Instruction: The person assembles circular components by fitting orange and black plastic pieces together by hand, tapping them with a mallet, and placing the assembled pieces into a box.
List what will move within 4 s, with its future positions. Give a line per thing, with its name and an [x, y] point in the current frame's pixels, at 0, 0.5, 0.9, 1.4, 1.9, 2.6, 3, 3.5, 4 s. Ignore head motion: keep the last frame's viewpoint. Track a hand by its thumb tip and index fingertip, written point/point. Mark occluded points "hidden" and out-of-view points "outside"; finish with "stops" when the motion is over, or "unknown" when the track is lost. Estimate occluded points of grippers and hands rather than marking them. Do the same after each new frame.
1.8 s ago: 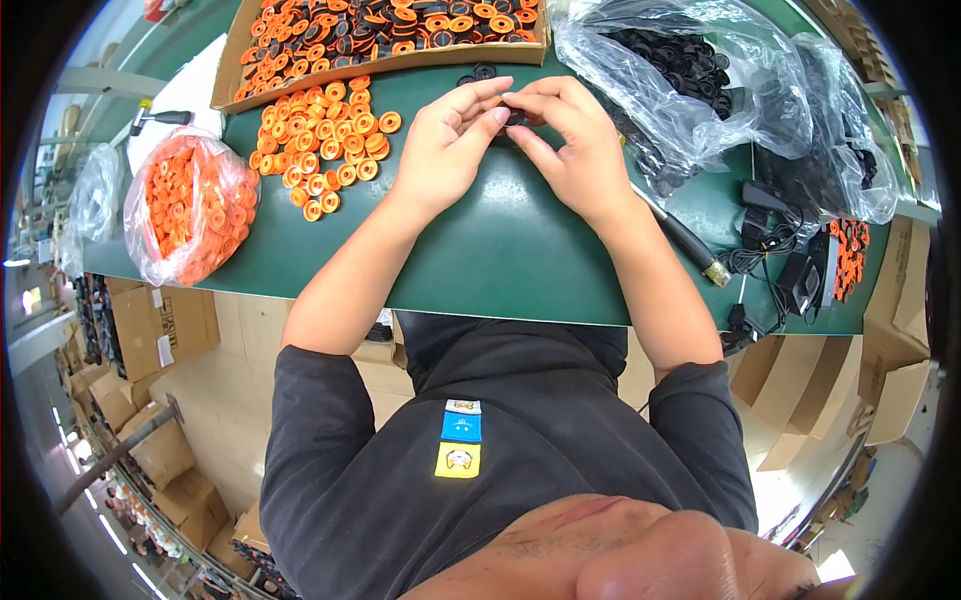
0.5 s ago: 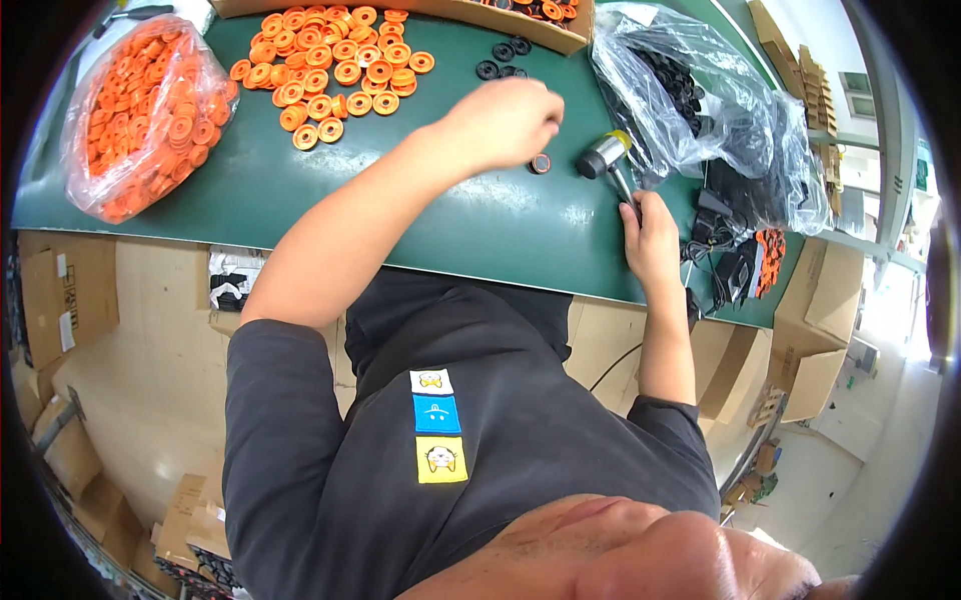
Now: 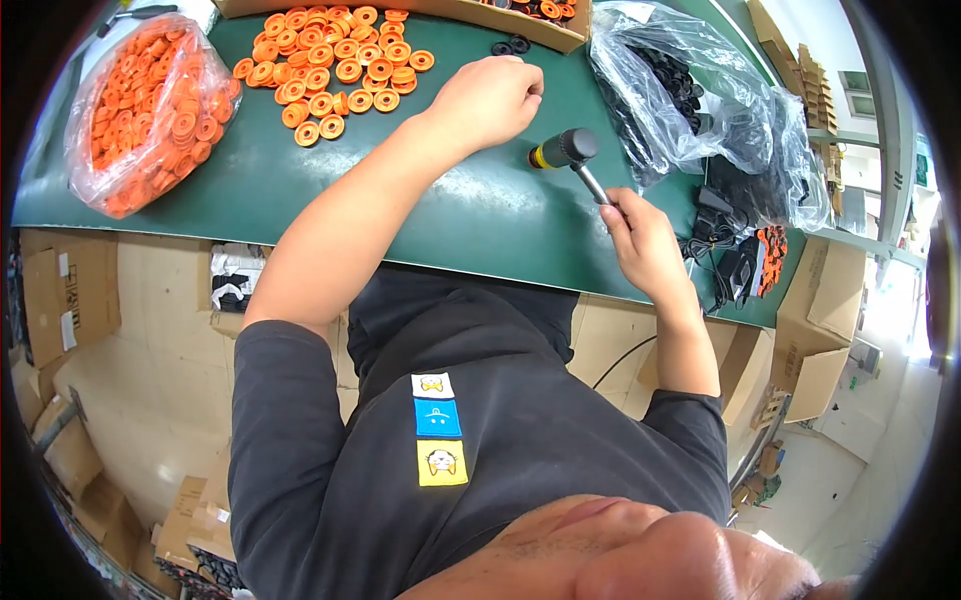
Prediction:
mallet with black and yellow head: [592, 183] [601, 172] [596, 182] [592, 194] [611, 170] [608, 184] [632, 210] stops
orange and black round assembly: [535, 159] [535, 159] [535, 159] [535, 159] [539, 135] hidden hidden hidden hidden
black plastic disc: [510, 65] [510, 65] [510, 65] [510, 65] [510, 65] [510, 65] [508, 65] [545, 91] [555, 88]
left hand: [531, 97]/[527, 93] [525, 92]/[523, 89] [526, 94]/[523, 89] [525, 95]/[522, 90] [544, 157]/[543, 125] [484, 11]/outside [437, 53]/[444, 51] [527, 68]/[535, 63] [533, 84]/[549, 73]
right hand: [603, 209]/[606, 203] [608, 203]/[608, 189] [603, 210]/[602, 193] [605, 219]/[603, 200] [615, 197]/[615, 185] [605, 193]/[612, 172] [518, 93]/[513, 68] [532, 103]/[546, 64] [546, 102]/[567, 69]

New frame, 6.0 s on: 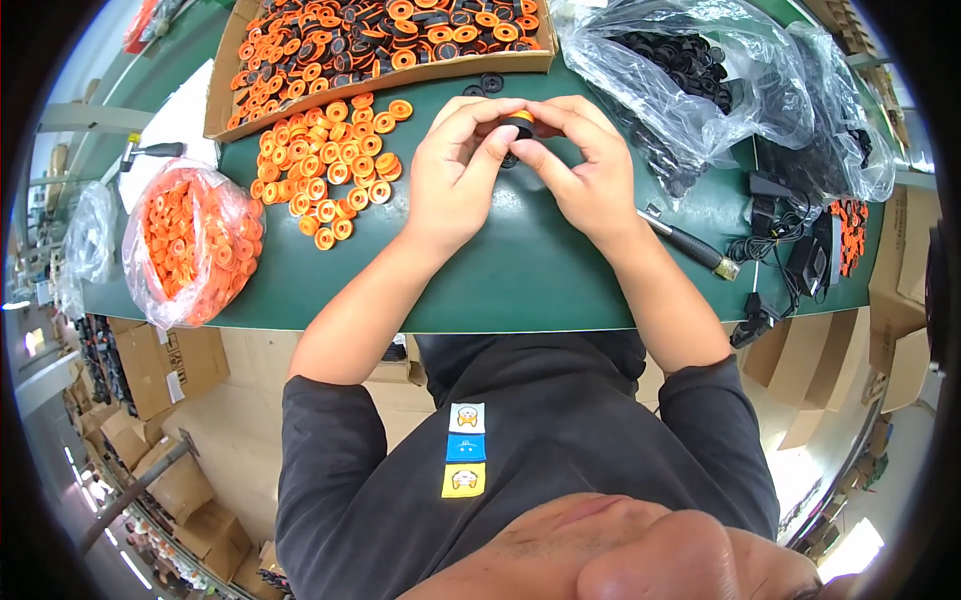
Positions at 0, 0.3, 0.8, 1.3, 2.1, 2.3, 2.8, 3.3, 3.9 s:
mallet with black and yellow head: [655, 223] [655, 223] [655, 223] [642, 211] [615, 224] [623, 226] [646, 230] [619, 234] [635, 227]
black plastic disc: [517, 127] [521, 130] [524, 127] [559, 209] stops
orange plastic disc: [520, 115] [524, 123] [526, 119] [562, 213] stops
left hand: [510, 131]/[517, 102] [513, 137]/[520, 113] [517, 129]/[527, 114] [553, 199]/[551, 189] [526, 161]/[529, 143] [526, 160]/[529, 142] [526, 160]/[527, 140] [525, 160]/[526, 141] [546, 222]/[575, 154]
right hand: [515, 148]/[523, 107] [521, 145]/[523, 122] [526, 140]/[526, 123] [637, 205]/[647, 184] [634, 248]/[645, 245] [631, 253]/[640, 248] [654, 256]/[656, 243] [633, 255]/[638, 246] [646, 254]/[649, 240]

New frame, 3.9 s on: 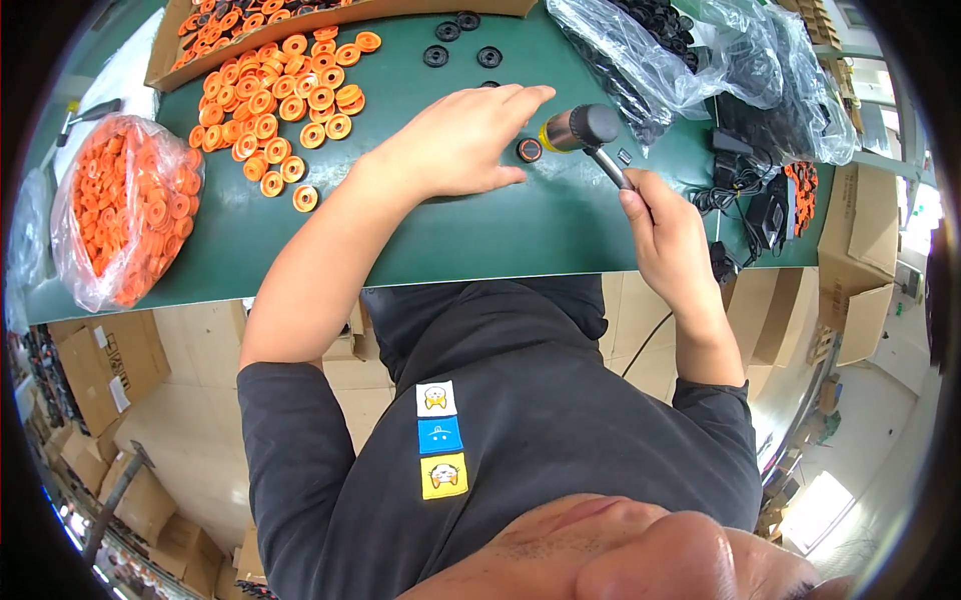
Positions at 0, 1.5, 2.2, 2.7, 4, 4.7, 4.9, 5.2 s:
mallet with black and yellow head: [611, 168] [627, 156] [663, 176] stops
black plastic disc: [529, 148] [523, 145] [540, 119] [540, 116] hidden hidden hidden hidden
orange plastic disc: [529, 151] [523, 148] [539, 127] [538, 125] hidden hidden hidden hidden
black plastic disc: [490, 85] [490, 85] hidden hidden [494, 83] [538, 65] [537, 70] [544, 72]
orange plastic disc: [305, 198] [305, 198] [305, 198] [305, 198] [321, 194] [523, 64] [527, 63] [532, 68]
left hand: [516, 163]/[551, 93] [516, 161]/[523, 130] [539, 123]/[563, 104] [542, 128]/[557, 99] [347, 196]/[328, 176] [497, 63]/[505, 58] [506, 81]/[513, 60] [517, 94]/[525, 68]
right hand: [624, 194]/[625, 182] [631, 174]/[635, 166] [553, 130]/[556, 101] [538, 122]/[522, 102] [497, 117]/[484, 95] [537, 84]/[530, 60] [530, 90]/[533, 55] [537, 95]/[547, 58]

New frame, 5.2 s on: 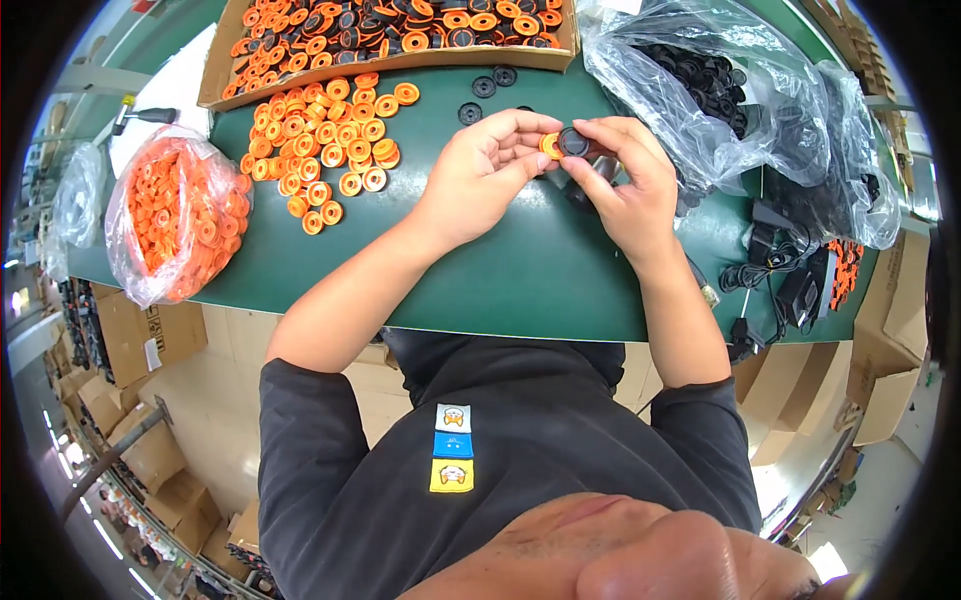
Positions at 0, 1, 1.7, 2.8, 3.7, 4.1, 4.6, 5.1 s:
mallet with black and yellow head: [691, 267] [691, 267] [691, 267] [691, 267] [624, 210] [627, 211] [592, 222] [596, 219]
black plastic disc: [572, 141] [559, 150] [551, 152] [548, 153] [557, 194] stops
orange plastic disc: [551, 145] [552, 150] [547, 148] [553, 147] [557, 197] stops
left hand: [547, 158]/[559, 130] [540, 161]/[558, 132] [541, 162]/[551, 126] [540, 160]/[553, 138] [553, 173]/[552, 164] [529, 131]/[534, 116] stops
right hand: [567, 160]/[578, 124] [557, 171]/[569, 136] [554, 173]/[558, 138] [553, 168]/[554, 152] [635, 209]/[662, 193] [649, 227]/[660, 222] [626, 237]/[633, 232] [619, 236]/[629, 228]

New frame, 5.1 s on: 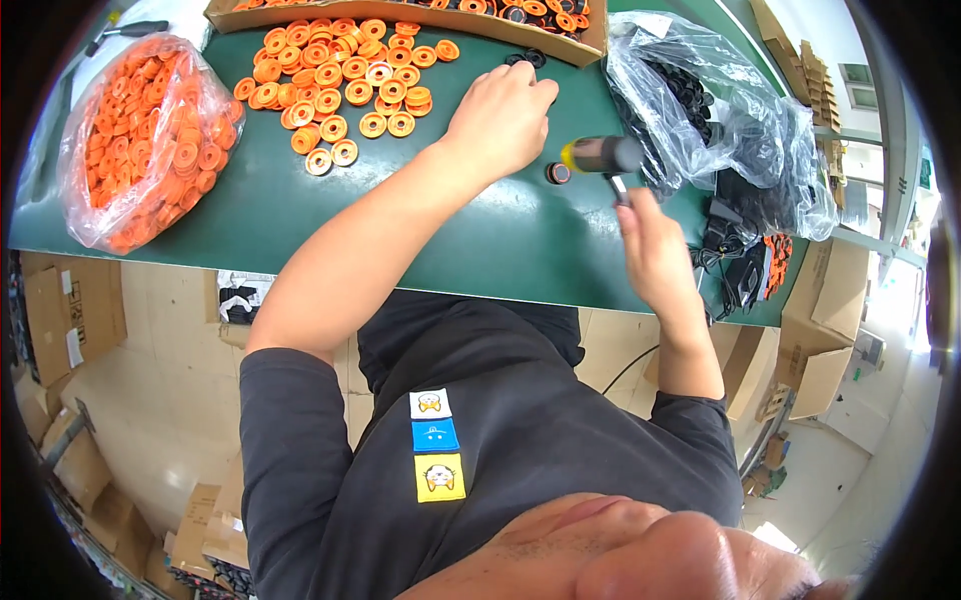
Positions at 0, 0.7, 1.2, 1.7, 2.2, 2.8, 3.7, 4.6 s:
mallet with black and yellow head: [620, 189] [608, 206] [616, 186] [632, 155] [637, 172] [629, 163] [622, 160] [627, 200]
black plastic disc: [557, 172] [557, 172] [557, 172] [542, 170] [564, 125] [567, 136] [583, 155] [544, 162]
orange plastic disc: [556, 174] [556, 174] [556, 174] [541, 172] [564, 127] [567, 137] [582, 163] [543, 165]
left hand: [536, 119]/[541, 100] [537, 115]/[541, 95] [533, 117]/[538, 94] [538, 185]/[549, 160] [563, 147]/[581, 106] [562, 155]/[582, 124] [594, 181]/[591, 148] [526, 161]/[547, 146]
right hand: [613, 212]/[619, 208] [610, 223]/[613, 218] [612, 200]/[614, 196] [605, 158]/[610, 147] [597, 172]/[605, 156] [601, 172]/[606, 158] [605, 172]/[610, 158] [621, 217]/[613, 201]

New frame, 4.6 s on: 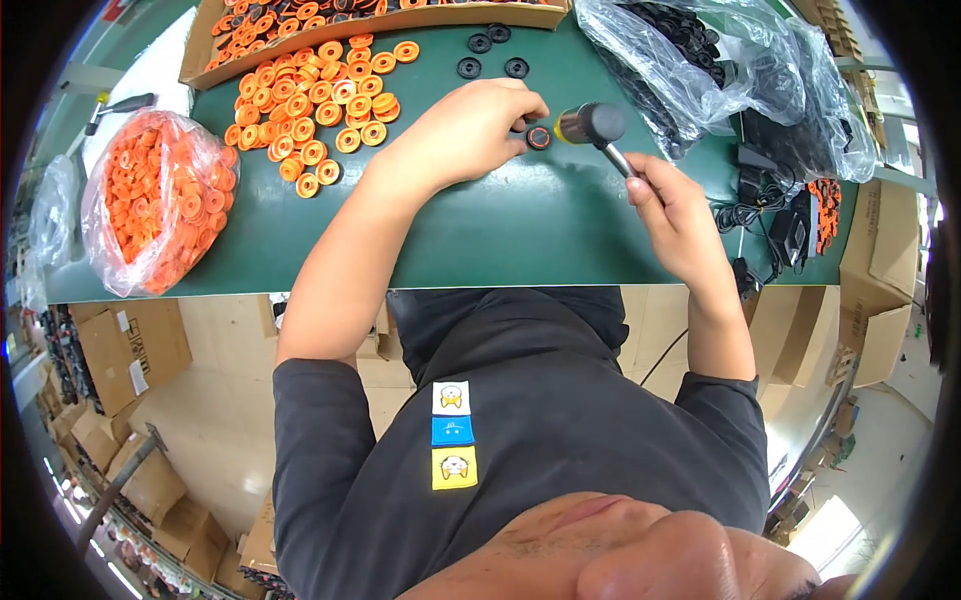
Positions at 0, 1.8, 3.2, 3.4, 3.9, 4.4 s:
mallet with black and yellow head: [620, 162] [640, 134] [680, 169] stops
black plastic disc: [538, 136] [541, 133] [507, 26] hidden hidden hidden
orange plastic disc: [538, 139] [541, 136] [512, 25] hidden hidden hidden
black plastic disc: [517, 67] [517, 67] [517, 67] [517, 67] [512, 73] [575, 93]
orange plastic disc: [405, 51] [405, 51] [405, 51] [405, 51] [468, 62] [540, 83]
left hand: [518, 139]/[538, 118] [527, 142]/[539, 110] [508, 31]/[501, 15] outside [414, 49]/[431, 38] [538, 95]/[547, 72]
right hand: [629, 181]/[619, 165] [648, 149]/[647, 129] [608, 115]/[596, 117] [596, 106]/[589, 105] [519, 89]/[516, 77] [565, 104]/[564, 79]

